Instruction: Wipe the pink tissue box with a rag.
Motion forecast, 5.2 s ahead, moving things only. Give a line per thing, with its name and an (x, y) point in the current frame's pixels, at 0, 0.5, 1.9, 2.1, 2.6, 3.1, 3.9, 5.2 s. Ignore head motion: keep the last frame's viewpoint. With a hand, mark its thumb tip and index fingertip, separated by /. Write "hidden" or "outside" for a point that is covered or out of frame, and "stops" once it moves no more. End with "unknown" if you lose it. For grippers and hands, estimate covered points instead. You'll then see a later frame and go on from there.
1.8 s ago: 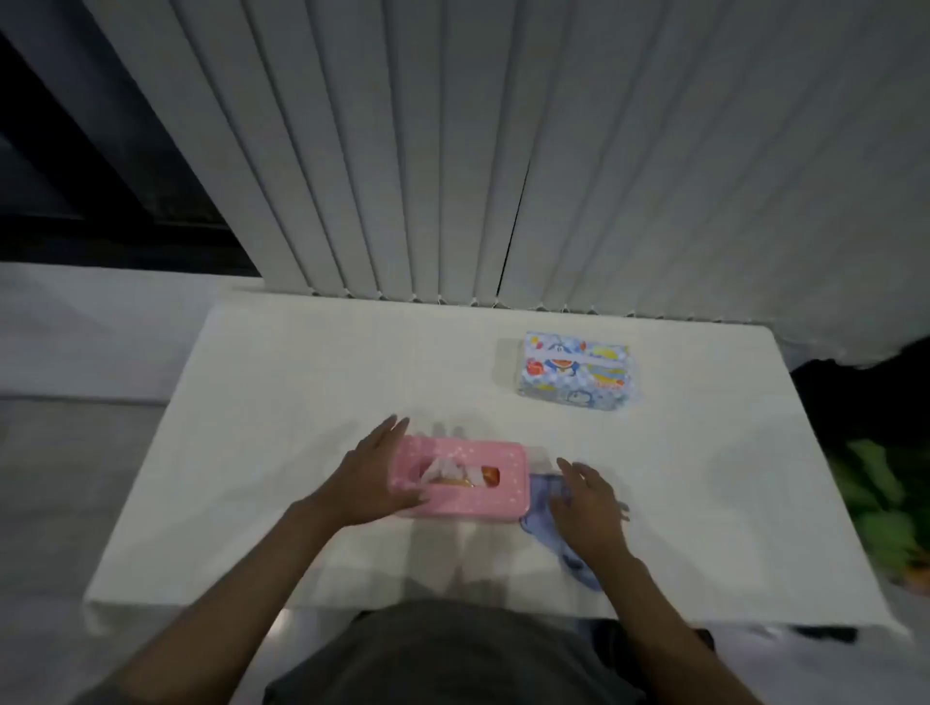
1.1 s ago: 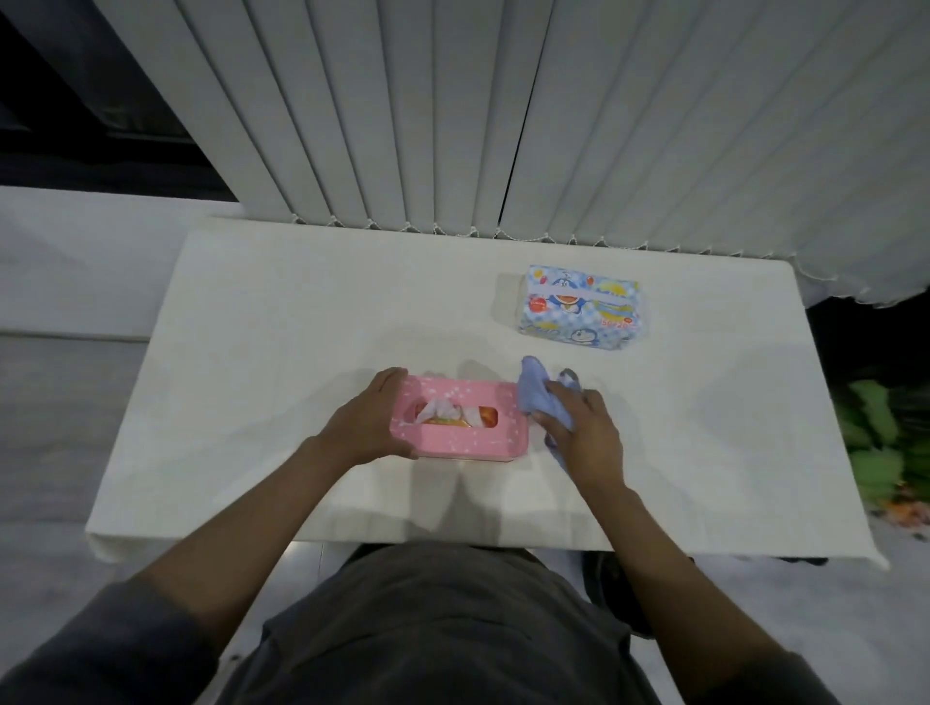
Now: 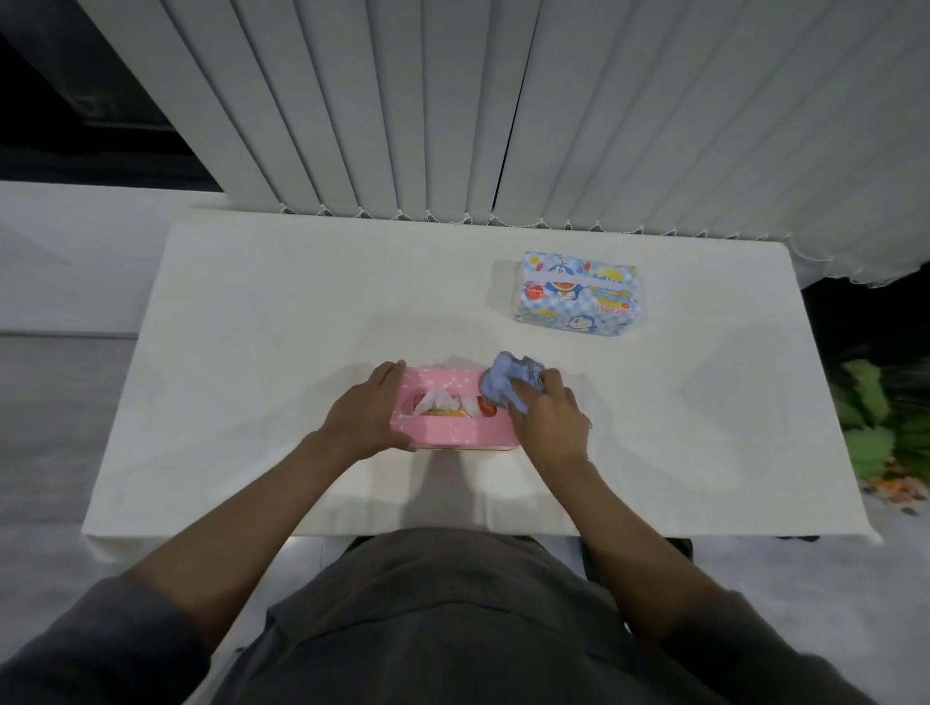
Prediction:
pink tissue box: (455, 407) (453, 407) (457, 408) (450, 406) (459, 408) (452, 379) stops
blue rag: (511, 379) (510, 381) (514, 414) (505, 376) (511, 380) (523, 411) (482, 362) (493, 359)
left hand: (415, 449)/(399, 362) (415, 449)/(398, 362) (416, 445)/(397, 357) (416, 446)/(397, 358) (420, 444)/(398, 356) (410, 376)/(379, 354) (460, 424)/(432, 374) (455, 416)/(435, 380)
right hand: (527, 411)/(522, 395) (531, 422)/(526, 405) (521, 434)/(522, 419) (515, 399)/(514, 387) (514, 405)/(518, 380) (515, 397)/(519, 414) (490, 380)/(484, 370) (502, 383)/(505, 361)

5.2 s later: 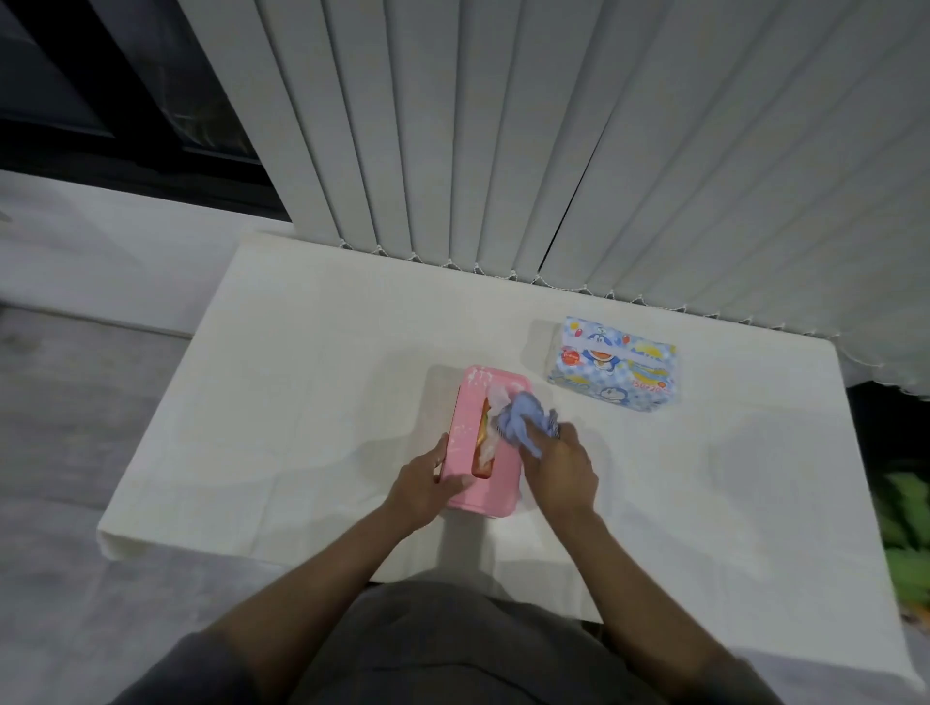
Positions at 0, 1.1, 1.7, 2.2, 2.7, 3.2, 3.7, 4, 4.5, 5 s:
blue rag: (523, 422) (538, 456) (514, 377) (503, 402) (507, 402) (527, 397) (525, 388) (524, 391) (545, 480) (532, 416)
left hand: (477, 474)/(462, 432) (478, 474)/(465, 437) (480, 471)/(464, 438) (480, 471)/(465, 436) (479, 469)/(465, 434) (480, 468)/(463, 433) (480, 469)/(460, 433) (473, 472)/(449, 509) (445, 426)/(421, 420) (449, 423)/(430, 400)
right hand: (528, 446)/(534, 424) (538, 472)/(539, 450) (523, 404)/(519, 380) (515, 429)/(510, 402) (522, 429)/(514, 403) (520, 407)/(530, 396) (518, 400)/(528, 388) (518, 379)/(523, 380) (542, 461)/(545, 478) (538, 443)/(527, 423)

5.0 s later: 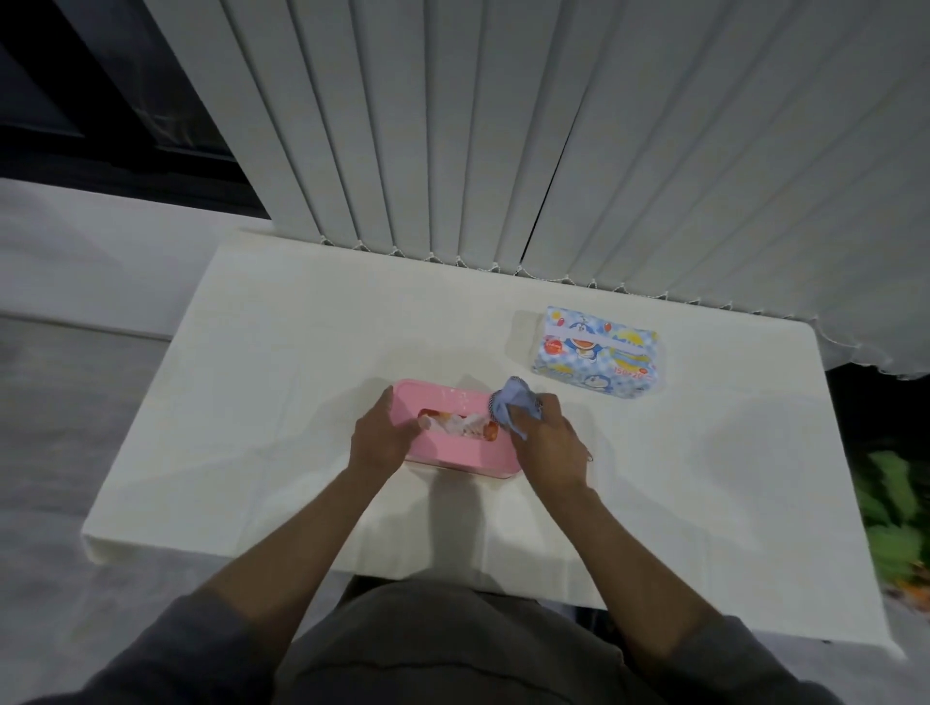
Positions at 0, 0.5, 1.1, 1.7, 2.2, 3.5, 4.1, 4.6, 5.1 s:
blue rag: (514, 406) (510, 403) (508, 434) (516, 442) (512, 442) (520, 445) (523, 441) (506, 498) (483, 425)
left hand: (431, 414)/(413, 393) (431, 411)/(413, 390) (429, 414)/(412, 395) (430, 413)/(409, 398) (430, 414)/(409, 398) (430, 414)/(411, 392) (426, 405)/(379, 389) (474, 414)/(447, 416) (430, 413)/(425, 408)
right hand: (520, 432)/(510, 412) (522, 432)/(510, 414) (514, 461)/(506, 440) (521, 472)/(513, 452) (521, 477)/(510, 449) (501, 444)/(520, 422) (514, 411)/(525, 413) (500, 462)/(511, 485) (478, 445)/(474, 425)

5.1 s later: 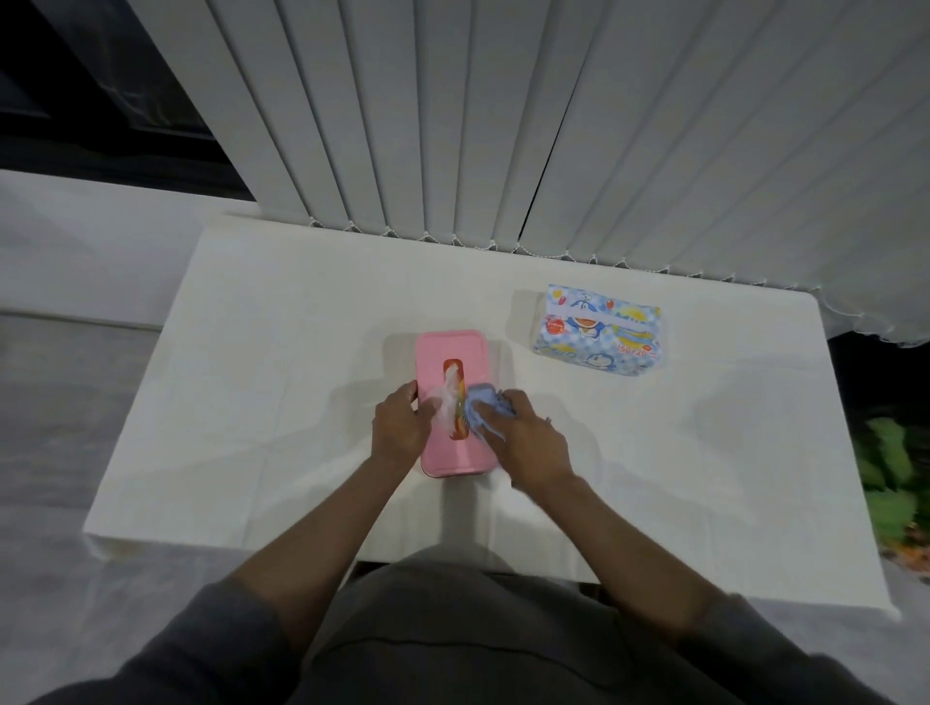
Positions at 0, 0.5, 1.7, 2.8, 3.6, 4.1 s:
blue rag: (487, 408) (488, 423) (475, 348) (481, 350) (478, 346) (498, 412)
right hand: (483, 429)/(478, 409) (483, 451)/(481, 416) (485, 371)/(473, 339) (482, 374)/(473, 341) (484, 376)/(472, 339) (482, 423)/(494, 383)

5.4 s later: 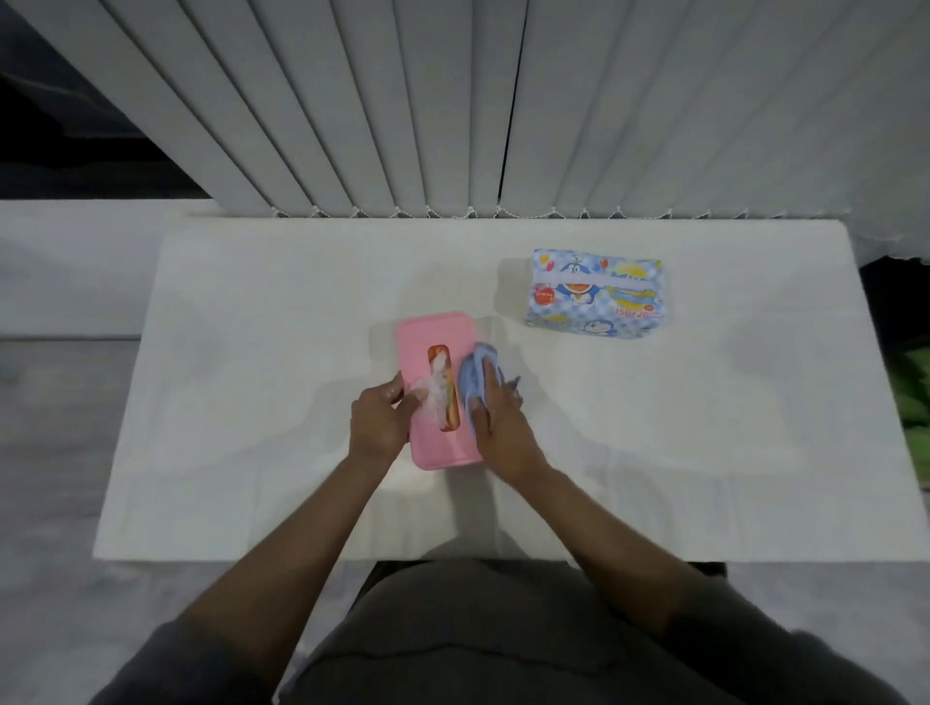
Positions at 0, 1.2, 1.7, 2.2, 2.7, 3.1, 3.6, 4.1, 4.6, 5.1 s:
blue rag: (481, 378) (504, 363) (520, 441) (510, 452) (522, 427) (508, 370) (520, 417) (489, 386) (488, 403) (471, 333)
left hand: (418, 387)/(420, 379) (426, 438)/(412, 447) (386, 384)/(384, 396) (386, 390)/(381, 407) (383, 390)/(379, 408) (387, 363)/(390, 354) (455, 410)/(415, 387) (449, 409)/(415, 367) (444, 402)/(407, 364) (447, 399)/(405, 364)
right hand: (472, 397)/(487, 356) (493, 327)/(511, 334) (513, 414)/(521, 391) (505, 397)/(515, 414) (498, 380)/(517, 393) (502, 379)/(510, 360) (504, 377)/(523, 398) (473, 367)/(475, 356) (478, 405)/(472, 404) (464, 331)/(465, 329)

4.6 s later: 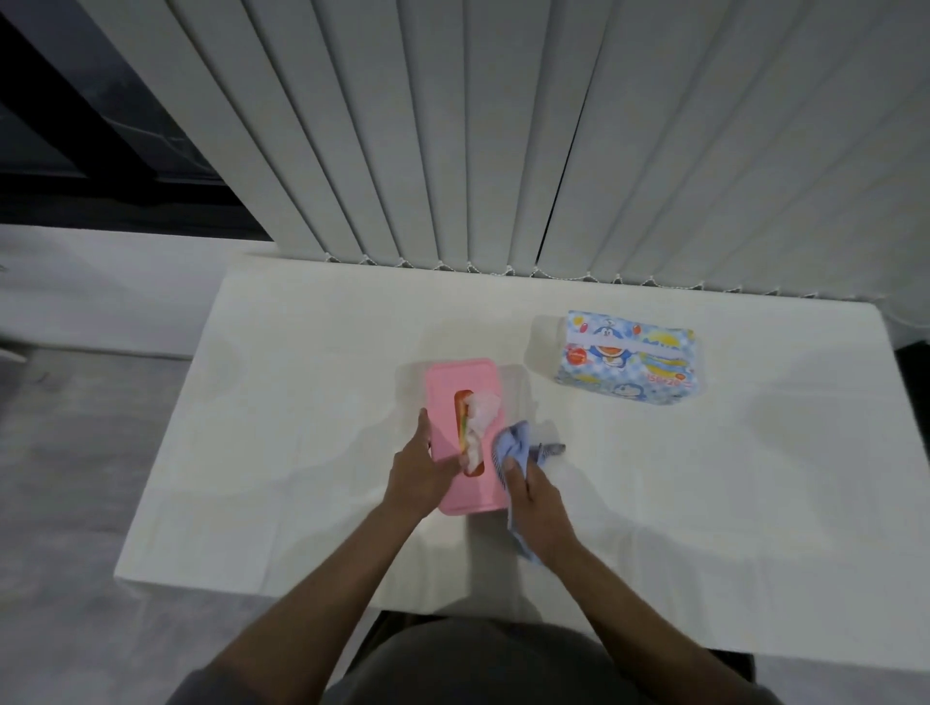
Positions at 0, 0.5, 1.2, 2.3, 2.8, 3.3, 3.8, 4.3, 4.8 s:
pink tissue box: (468, 435) (470, 435) (476, 444) (458, 441) (457, 443) (458, 443) (465, 430) (452, 452) (456, 451)
blue rag: (516, 458) (504, 386) (525, 416) (532, 450) (529, 438) (527, 482) (536, 443) (510, 511) (493, 419)
left hand: (474, 453)/(439, 412) (477, 451)/(437, 411) (479, 461)/(450, 414) (439, 419)/(397, 423) (439, 419)/(398, 428) (438, 419)/(397, 427) (436, 410)/(405, 386) (452, 445)/(423, 407) (450, 441)/(430, 402)
right hand: (507, 459)/(499, 457) (497, 385)/(497, 382) (514, 396)/(507, 386) (522, 419)/(527, 395) (521, 440)/(537, 397) (519, 464)/(529, 442) (520, 414)/(529, 414) (509, 485)/(524, 463) (479, 406)/(470, 400)

